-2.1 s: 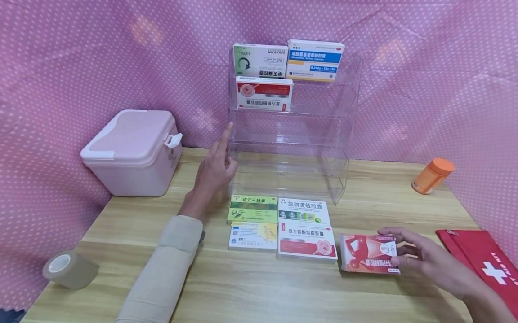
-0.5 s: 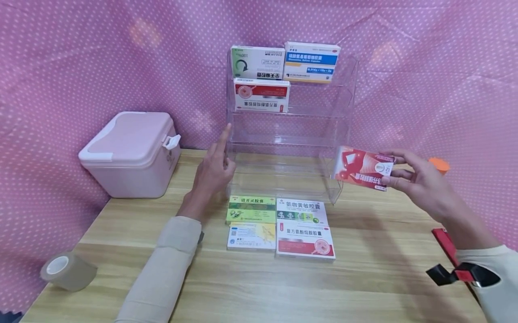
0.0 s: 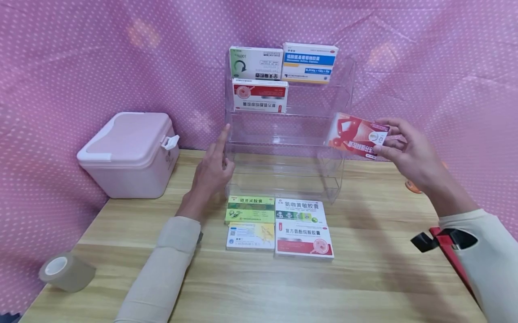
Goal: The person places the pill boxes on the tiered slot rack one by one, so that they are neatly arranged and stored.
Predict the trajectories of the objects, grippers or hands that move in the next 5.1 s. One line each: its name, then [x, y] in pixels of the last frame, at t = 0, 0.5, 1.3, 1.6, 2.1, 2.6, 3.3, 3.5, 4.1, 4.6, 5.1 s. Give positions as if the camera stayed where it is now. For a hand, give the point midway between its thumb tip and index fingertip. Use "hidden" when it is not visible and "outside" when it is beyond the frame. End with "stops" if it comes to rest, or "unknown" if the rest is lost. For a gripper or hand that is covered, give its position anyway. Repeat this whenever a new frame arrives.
red pill box: [359, 137] [354, 110] [334, 73] [322, 82] [310, 94] [307, 97] stops
white pill box with green stripe: [300, 213] [300, 213] [300, 213] [300, 213] [300, 213] [300, 213] [300, 213] [300, 213] [300, 213] [301, 212] [323, 218]
right hand: [371, 137] [366, 111] [346, 68] [334, 73] [320, 83] [319, 90] [322, 142] [324, 179] [325, 219] [320, 215] [337, 217]

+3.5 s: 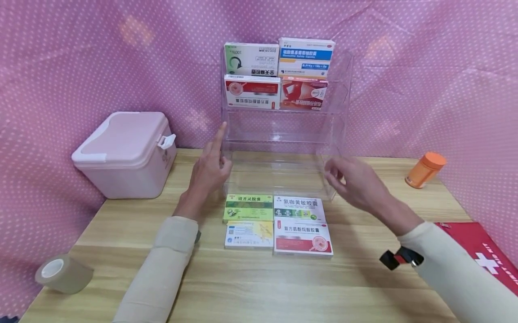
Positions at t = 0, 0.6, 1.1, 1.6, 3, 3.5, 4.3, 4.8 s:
white pill box with green stripe: [299, 209] [299, 209] [300, 210] [322, 215] [334, 213] [333, 208] [325, 181] [314, 150]
right hand: [322, 176] [324, 216] [319, 212] [336, 214] [349, 209] [348, 204] [343, 178] [334, 148]

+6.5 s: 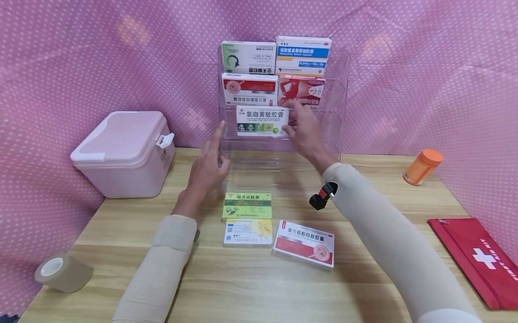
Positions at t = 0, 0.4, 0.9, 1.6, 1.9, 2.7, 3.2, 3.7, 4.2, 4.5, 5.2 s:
white pill box with green stripe: [262, 121] [250, 121] stops
white and red pill box: [303, 243] [303, 243] [303, 243] [303, 243] [305, 243] [308, 246] [325, 252] [326, 254] [325, 242] [325, 233] [329, 187]
right hand: [280, 117] [268, 116] [288, 122] [321, 206] [322, 238] [324, 249] [341, 253] [341, 245] [341, 235] [342, 227] [348, 185]

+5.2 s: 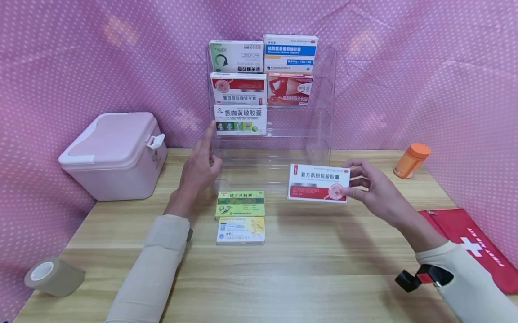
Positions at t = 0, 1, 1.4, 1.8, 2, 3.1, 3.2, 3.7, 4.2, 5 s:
white and red pill box: [319, 183] [317, 117] [312, 98] [302, 104] [296, 107] [291, 119] stops
white and yellow pill box: [240, 230] [240, 230] [240, 230] [240, 230] [240, 230] [240, 230] [240, 230] [240, 230] [240, 230] [266, 230]
right hand: [338, 180] [335, 116] [330, 95] [318, 96] [311, 98] [302, 110] [301, 110] [270, 155] [250, 217] [275, 224]

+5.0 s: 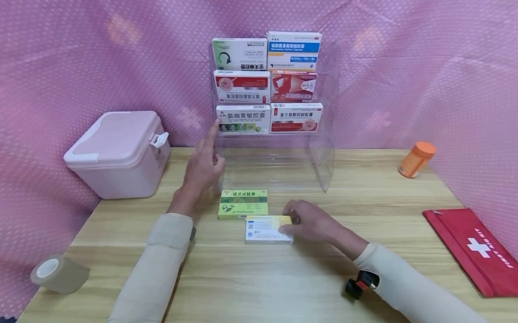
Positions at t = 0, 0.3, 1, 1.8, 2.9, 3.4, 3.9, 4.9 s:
white and yellow pill box: [269, 229] [276, 228] [280, 230] [286, 215] [294, 149] [294, 132] [287, 144] [258, 150]
right hand: [278, 223] [284, 226] [291, 220] [298, 207] [310, 146] [309, 128] [301, 139] [271, 146]

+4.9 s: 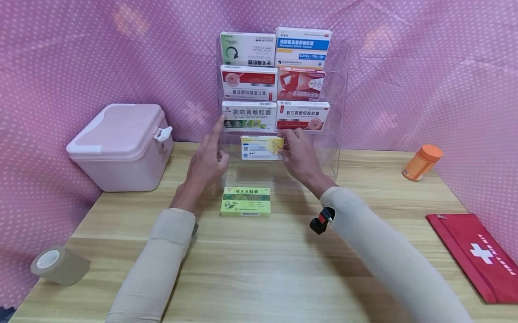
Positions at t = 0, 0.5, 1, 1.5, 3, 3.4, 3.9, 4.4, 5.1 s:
white and yellow pill box: [262, 148] [252, 148] [245, 148] stops
green pill box: [246, 201] [246, 201] [246, 201] [246, 201] [247, 201] [250, 205] [252, 210] [254, 210] [263, 195]
right hand: [276, 144] [264, 143] [260, 144] [261, 146] [265, 202] [264, 201] [265, 202] [268, 200] [279, 188]

